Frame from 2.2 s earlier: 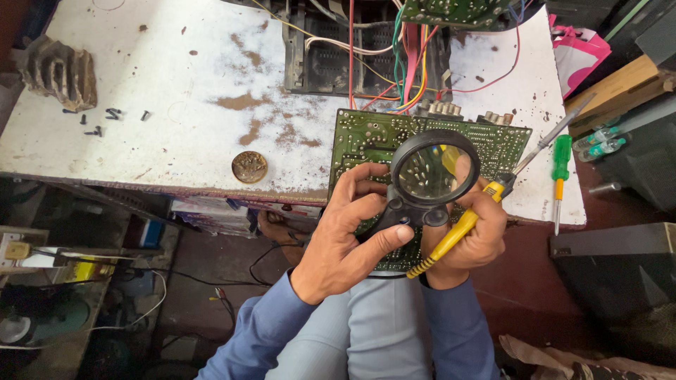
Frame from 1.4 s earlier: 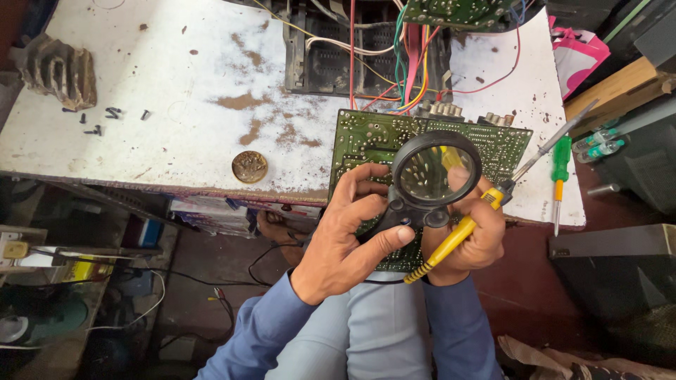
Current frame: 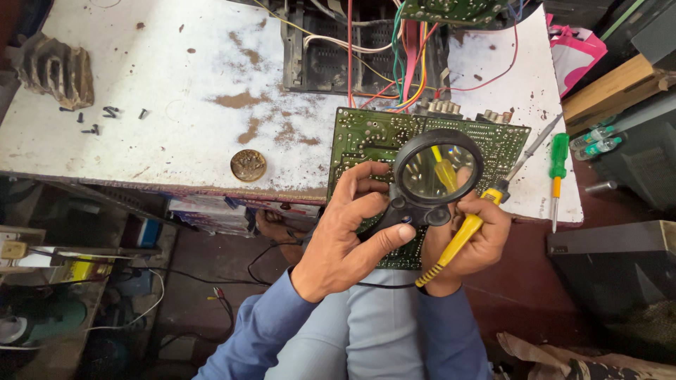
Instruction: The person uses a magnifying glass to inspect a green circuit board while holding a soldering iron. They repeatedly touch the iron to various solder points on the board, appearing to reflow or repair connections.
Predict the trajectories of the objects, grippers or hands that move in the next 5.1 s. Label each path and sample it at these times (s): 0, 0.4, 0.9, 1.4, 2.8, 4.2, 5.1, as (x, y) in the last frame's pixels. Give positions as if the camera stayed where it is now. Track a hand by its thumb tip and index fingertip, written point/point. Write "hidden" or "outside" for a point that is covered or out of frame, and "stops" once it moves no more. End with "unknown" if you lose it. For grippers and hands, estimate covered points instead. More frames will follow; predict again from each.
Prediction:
black magnifying glass: (429, 185) (430, 186) (430, 186) (428, 187) (422, 190) (193, 136) (212, 151)
yellow-handled soldering iron: (487, 202) (472, 198) (474, 202) (466, 204) (471, 200) (313, 194) (297, 191)
small yellow screwdriver: (445, 172) (422, 173) (430, 179) (417, 178) (423, 179) (277, 199) (258, 190)
left hand: (410, 237)/(396, 214) (412, 237)/(396, 217) (412, 237)/(402, 216) (410, 238)/(401, 218) (406, 239)/(397, 219) (252, 178)/(211, 177) (256, 197)/(219, 193)
right hand: (445, 192)/(467, 205) (435, 184)/(448, 196) (438, 198)/(451, 202) (427, 196)/(444, 204) (424, 201)/(448, 204) (282, 207)/(287, 206) (273, 201)/(273, 197)

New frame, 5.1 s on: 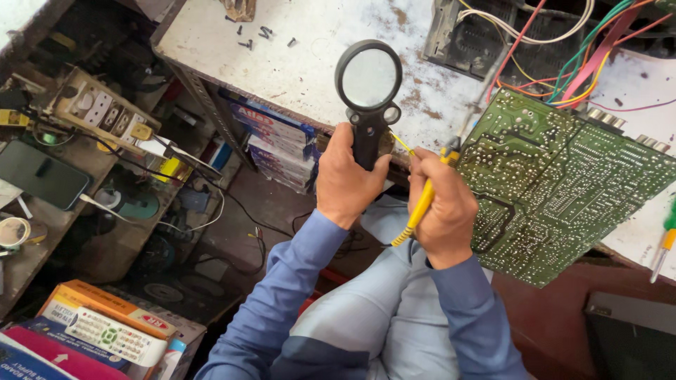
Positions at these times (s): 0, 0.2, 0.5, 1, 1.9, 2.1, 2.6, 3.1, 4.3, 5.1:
black magnifying glass: (370, 97) (355, 87) (361, 91) (380, 100) (403, 101) (408, 107) (393, 91) (350, 68) (576, 188) (577, 190)
yellow-handled soldering iron: (446, 163) (480, 174) (475, 179) (474, 177) (509, 195) (498, 204) (556, 218) (651, 247) (646, 228) (644, 224)
small yellow screwdriver: (407, 149) (425, 161) (423, 162) (429, 159) (455, 171) (453, 175) (487, 186) (583, 203) (593, 185) (590, 186)
left hand: (388, 155)/(360, 139) (383, 147)/(354, 131) (394, 154)/(361, 138) (405, 163)/(372, 147) (425, 175)/(392, 149) (420, 174)/(392, 152) (414, 165)/(380, 143) (388, 126)/(351, 119) (547, 233)/(512, 213) (545, 235)/(513, 215)
right hand: (414, 164)/(422, 160) (437, 174)/(453, 180) (430, 177)/(448, 184) (434, 172)/(447, 181) (463, 185)/(480, 198) (458, 190)/(470, 203) (500, 207)/(526, 220) (592, 224)/(620, 242) (590, 201)/(611, 226) (591, 202)/(608, 223)

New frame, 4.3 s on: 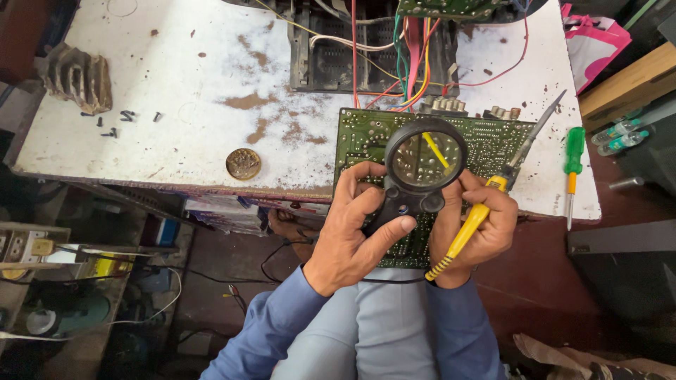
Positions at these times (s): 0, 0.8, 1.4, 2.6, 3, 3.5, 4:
yellow-handled soldering iron: (495, 186) (493, 183) (495, 187) (506, 173) (504, 174) (504, 178) (502, 185)
small yellow screwdriver: (444, 161) (442, 163) (439, 168) (456, 154) stops
right hand: (447, 176)/(470, 193) (448, 178)/(468, 191) (450, 181)/(469, 196) (465, 168)/(480, 185) (457, 170)/(478, 184) (451, 172)/(475, 186) (446, 176)/(470, 194)

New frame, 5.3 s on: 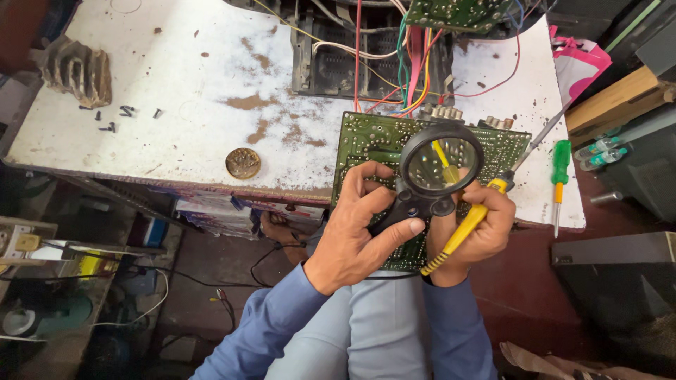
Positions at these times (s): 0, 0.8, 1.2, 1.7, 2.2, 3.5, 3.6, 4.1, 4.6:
black magnifying glass: (431, 177) (431, 177) (428, 178) (427, 176) (423, 176) (419, 175) (418, 176) (410, 176) (406, 177)
yellow-handled soldering iron: (496, 186) (493, 187) (487, 186) (482, 186) (485, 180) (610, 242) (628, 253) (467, 228) (441, 229)
small yellow screwdriver: (447, 167) (447, 167) (439, 164) (436, 162) (435, 161) (530, 192) stops
left hand: (418, 229)/(395, 214) (418, 230)/(393, 213) (416, 228)/(391, 215) (414, 228)/(389, 213) (411, 227)/(385, 214) (408, 225)/(382, 215) (407, 226)/(382, 214) (401, 228)/(371, 217) (396, 229)/(368, 218)
right hand: (449, 180)/(471, 194) (441, 185)/(469, 195) (438, 183)/(460, 193) (437, 184)/(456, 184) (436, 182)/(462, 189) (585, 233)/(589, 239) (603, 257)/(603, 260) (473, 231)/(482, 217) (439, 229)/(446, 217)

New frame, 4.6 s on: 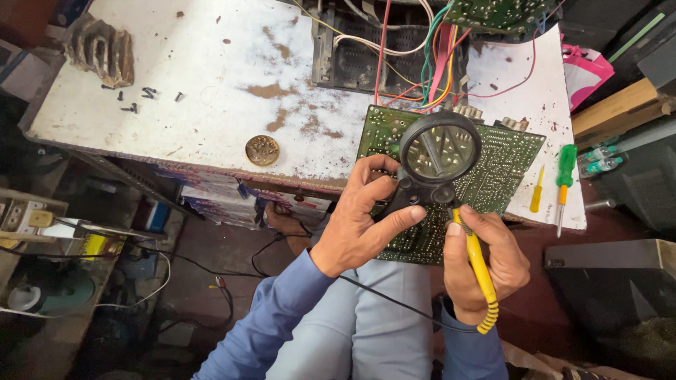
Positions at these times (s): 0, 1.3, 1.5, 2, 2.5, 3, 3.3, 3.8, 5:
yellow-handled soldering iron: (462, 220) (466, 216) (468, 216) (466, 214) (471, 219) (476, 211) (478, 213) (480, 209) (489, 202)
right hand: (459, 220)/(467, 209) (464, 221)/(476, 204) (468, 222)/(477, 206) (465, 220)/(473, 205) (484, 221)/(485, 209) (491, 209)/(483, 201) (494, 210)/(487, 204) (496, 206)/(486, 201) (506, 199)/(498, 192)

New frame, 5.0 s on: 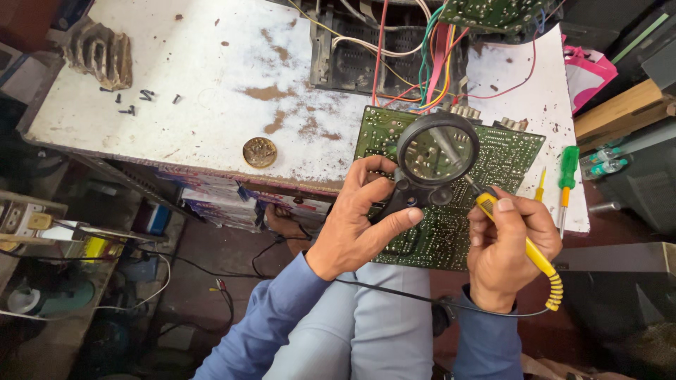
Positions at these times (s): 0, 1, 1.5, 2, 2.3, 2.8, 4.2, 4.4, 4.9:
black magnifying glass: (429, 168) (430, 169) (430, 170) (430, 170) (430, 172) (432, 172) (436, 173) (436, 173) (441, 176)
yellow-handled soldering iron: (488, 205) (482, 209) (480, 210) (480, 210) (479, 211) (466, 225) stops
right hand: (506, 201)/(497, 195) (498, 204)/(491, 199) (496, 206)/(489, 201) (496, 205)/(489, 201) (495, 208)/(488, 203) (473, 227)/(477, 216) (476, 226)/(480, 213) stops

